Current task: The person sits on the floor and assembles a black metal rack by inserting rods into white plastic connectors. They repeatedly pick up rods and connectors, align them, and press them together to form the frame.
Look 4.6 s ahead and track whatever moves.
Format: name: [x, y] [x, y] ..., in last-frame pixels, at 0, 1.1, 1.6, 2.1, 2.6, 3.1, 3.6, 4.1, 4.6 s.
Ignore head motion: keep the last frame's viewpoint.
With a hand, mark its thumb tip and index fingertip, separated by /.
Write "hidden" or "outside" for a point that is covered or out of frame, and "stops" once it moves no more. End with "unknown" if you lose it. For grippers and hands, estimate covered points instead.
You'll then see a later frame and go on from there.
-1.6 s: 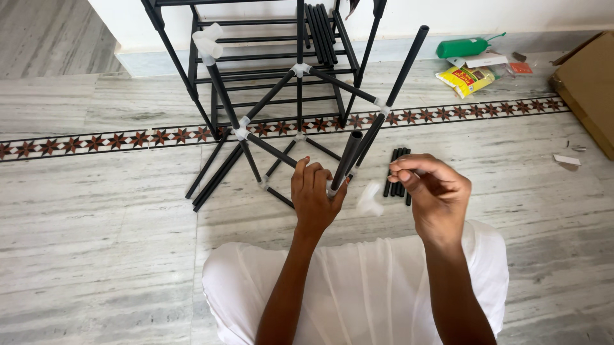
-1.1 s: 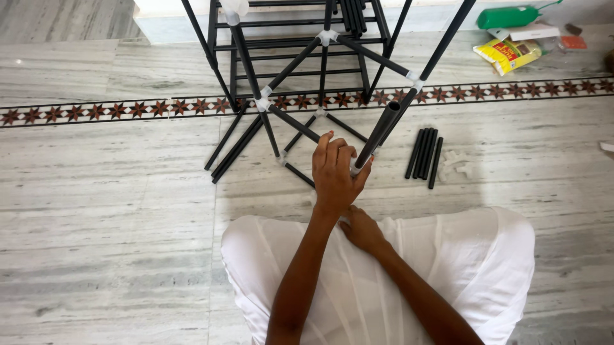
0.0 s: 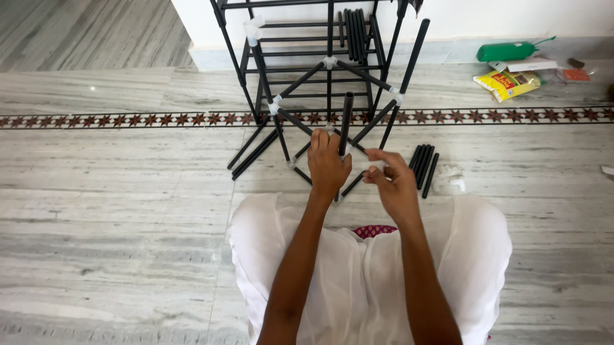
partly built black rod frame with white joints: [331, 120] [337, 86] [334, 87] [331, 90] [319, 97] [316, 100] [319, 98] [330, 98] [348, 110]
white plastic corner connector: [376, 168] [389, 80] [379, 84] [370, 77] [357, 76] [351, 83] [353, 85] [370, 92] [275, 96]
left hand: [349, 154]/[339, 146] [368, 109]/[373, 94] [365, 113]/[367, 88] [364, 116]/[356, 92] [358, 111]/[346, 92] [354, 120]/[343, 100] [359, 128]/[347, 109] [363, 137]/[363, 129] [296, 139]/[292, 128]
right hand: [372, 166]/[367, 154] [381, 117]/[393, 99] [379, 115]/[380, 100] [372, 109]/[383, 82] [353, 92]/[365, 77] [351, 99]/[361, 87] [358, 105]/[364, 93] [445, 110]/[447, 97] [450, 161]/[455, 161]

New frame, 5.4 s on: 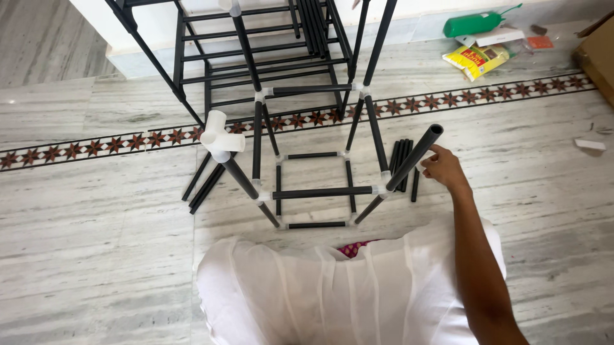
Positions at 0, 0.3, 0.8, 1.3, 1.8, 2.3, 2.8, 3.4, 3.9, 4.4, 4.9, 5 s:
partly built black rod frame with white joints: [315, 149] [315, 149] [315, 149] [322, 142] [308, 134] stops
white plastic corner connector: [424, 161] [430, 152] [432, 146] [454, 160] [455, 167] [459, 139] [452, 130] [421, 113] [409, 125] [409, 126] [403, 131] [395, 134]
left hand: [331, 276]/[304, 255] [353, 298]/[336, 274] [354, 284]/[349, 265] [367, 179]/[361, 178] [345, 173]/[338, 179] [343, 174]/[339, 180] [344, 174]/[339, 180] [346, 176]/[341, 183] [346, 177]/[342, 184] [341, 174]/[334, 189] stops
right hand: [425, 160]/[426, 148] [433, 148]/[434, 136] [442, 138]/[436, 140] [462, 179]/[472, 164] [455, 189]/[465, 155] [518, 110]/[462, 106] [457, 135]/[462, 106] [423, 124]/[415, 89] [388, 128]/[387, 108] [381, 128]/[390, 123] [413, 175]/[389, 135] [425, 173]/[393, 124]

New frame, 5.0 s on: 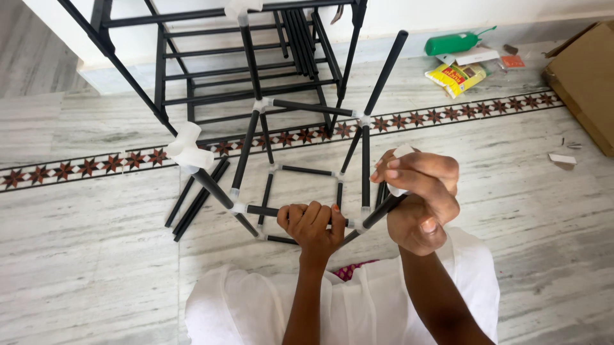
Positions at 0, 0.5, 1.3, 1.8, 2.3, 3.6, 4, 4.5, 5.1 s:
partly built black rod frame with white joints: [302, 161] [304, 155] [315, 169] [311, 168] [314, 166] [313, 152] stops
white plastic corner connector: [401, 169] [385, 167] [345, 176] [340, 170] [340, 170] [187, 108] stops
white plastic corner connector: hidden hidden hidden hidden hidden [438, 176] [438, 176] [436, 189] [440, 190]
left hand: [336, 200]/[330, 217] [327, 197]/[320, 207] [336, 216]/[344, 216] [342, 207]/[342, 212] [342, 207]/[342, 214] [367, 213]/[356, 200] [363, 212]/[353, 201] [362, 214]/[352, 204] [358, 213]/[348, 205]
right hand: [441, 215]/[401, 162] [403, 175]/[401, 154] [351, 193]/[310, 150] [338, 192]/[319, 146] [339, 187]/[323, 138] [441, 187]/[441, 184] [448, 182]/[443, 170] [431, 197]/[420, 187] [436, 192]/[433, 183]

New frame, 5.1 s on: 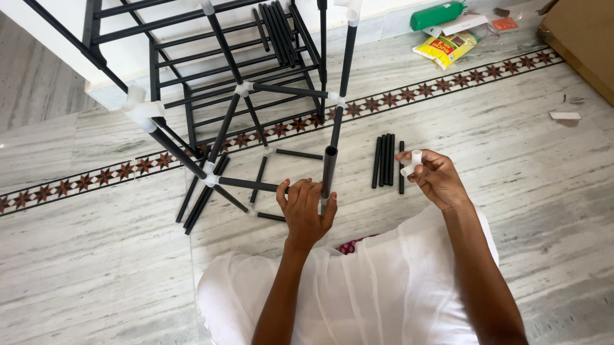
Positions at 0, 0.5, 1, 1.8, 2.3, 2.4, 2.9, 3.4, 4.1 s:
partly built black rod frame with white joints: [283, 144] [278, 146] [278, 146] [281, 148] [276, 148] [275, 146] [281, 143] [264, 137] [272, 148]
white plastic corner connector: [413, 163] [334, 141] [320, 137] [318, 137] [315, 137] [319, 139] [334, 137] [193, 171] [193, 171]
left hand: [333, 193]/[323, 187] [335, 195]/[329, 183] [338, 197]/[330, 185] [334, 197]/[331, 188] [332, 200]/[330, 189] [333, 200]/[330, 188] [335, 194]/[330, 187] [248, 189]/[237, 183] [227, 204]/[232, 183]
right hand: [410, 166]/[406, 158] [333, 155]/[346, 120] [332, 146]/[337, 117] [330, 143]/[338, 130] [325, 156]/[348, 145] [327, 152]/[352, 145] [325, 165]/[374, 118] [406, 150]/[405, 147] [382, 181]/[388, 173]

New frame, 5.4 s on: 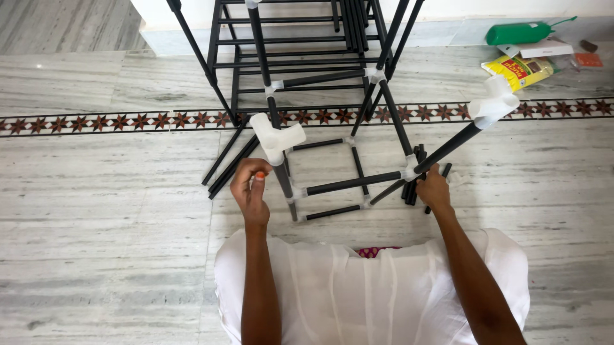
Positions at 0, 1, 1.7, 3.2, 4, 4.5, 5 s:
partly built black rod frame with white joints: [336, 139] [336, 139] [336, 139] [352, 141] [334, 142] [345, 143] [346, 148]
long black rod: [233, 170] [252, 146] [240, 147] [256, 165] [236, 172] [229, 156] [201, 171]
short black rod: [409, 177] [384, 180] stops
left hand: [262, 172]/[270, 169] [242, 171]/[235, 166] [242, 159]/[241, 168] [294, 176]/[301, 174] [251, 164]/[261, 164] [269, 172]/[281, 178] [247, 182]/[270, 191]
right hand: [417, 182]/[429, 168] [407, 182]/[417, 169] [406, 182]/[413, 176] [379, 179]/[377, 174] [390, 147]/[400, 156] [404, 129]/[398, 104] [429, 212]/[426, 208]

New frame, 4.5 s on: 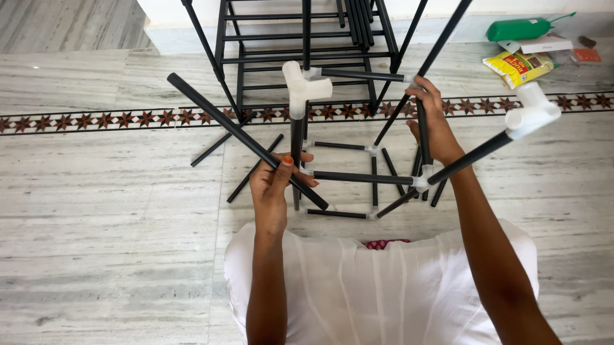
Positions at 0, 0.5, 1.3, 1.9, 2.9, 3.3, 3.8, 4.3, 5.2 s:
partly built black rod frame with white joints: [357, 132] [359, 135] [359, 135] [359, 135] [371, 129] [366, 126] [364, 130] stops
long black rod: [248, 142] [224, 155] [391, 210] [397, 219] outside outside outside [556, 130] [556, 130]
long black rod: [254, 170] [254, 170] [254, 170] [254, 170] [254, 170] [254, 170] [254, 170] [254, 170] [199, 141]
left hand: [286, 158]/[297, 165] [267, 166]/[288, 176] [392, 230]/[374, 230] [395, 211]/[377, 215] [326, 157]/[291, 138] [303, 152]/[298, 136] [300, 155]/[298, 139] [255, 141]/[259, 134] [210, 150]/[215, 157]
right hand: [411, 122]/[406, 96] [436, 201]/[433, 197] [385, 228]/[374, 222] [371, 251]/[369, 243] outside outside outside [511, 147]/[489, 134] [320, 209]/[324, 182]

